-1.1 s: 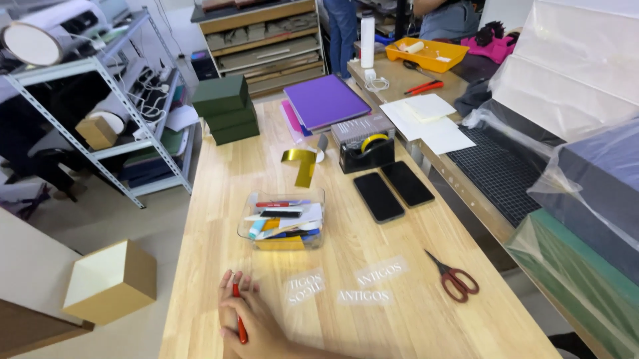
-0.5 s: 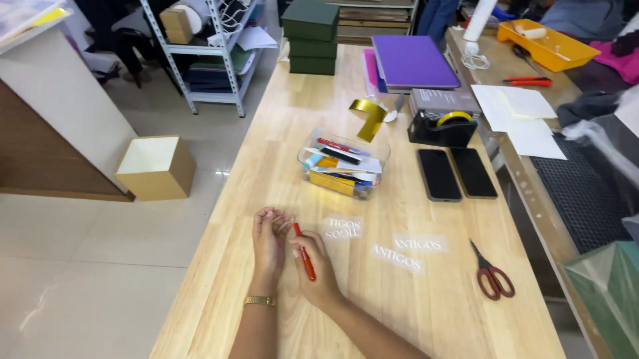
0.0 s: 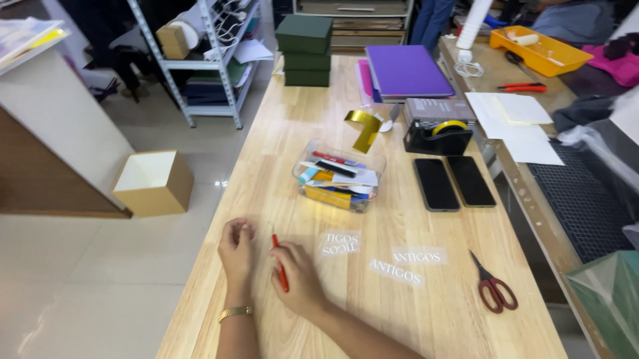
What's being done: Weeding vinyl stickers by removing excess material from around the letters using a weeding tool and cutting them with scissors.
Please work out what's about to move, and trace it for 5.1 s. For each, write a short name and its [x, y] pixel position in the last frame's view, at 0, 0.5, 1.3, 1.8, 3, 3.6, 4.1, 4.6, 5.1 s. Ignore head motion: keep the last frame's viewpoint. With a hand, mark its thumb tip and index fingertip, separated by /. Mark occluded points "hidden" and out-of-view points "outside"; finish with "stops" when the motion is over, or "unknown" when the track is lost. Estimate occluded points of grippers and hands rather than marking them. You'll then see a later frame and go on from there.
red weeding tool: [280, 263] [256, 215] [355, 303] [442, 314] [410, 340] [415, 330] [431, 309] [419, 254] [401, 247]
clear TIGOS sticker: [339, 249] [339, 249] [339, 249] [346, 277] [339, 272] [344, 258] stops
clear ANTIGOS sticker: [396, 272] [396, 272] [396, 272] [396, 272] [396, 272] [396, 272] [396, 272] [392, 266] [392, 257]
clear ANTIGOS sticker: [417, 257] [417, 257] [417, 257] [417, 257] [417, 257] [417, 257] [417, 257] [408, 244] [390, 237]
left hand: [246, 228]/[249, 222] [237, 205]/[247, 205] [308, 250]/[302, 231] [325, 271]/[340, 266] [323, 284]/[336, 274] [365, 293]/[351, 265] [347, 282]/[331, 254] [418, 310]/[402, 273] [419, 300]/[400, 264]
right hand: [277, 267]/[271, 254] [256, 214]/[256, 212] [346, 304]/[338, 282] [432, 310]/[429, 292] [395, 333]/[389, 323] [399, 323]/[391, 311] [412, 296]/[404, 288] [410, 247]/[404, 240] [393, 242]/[384, 237]

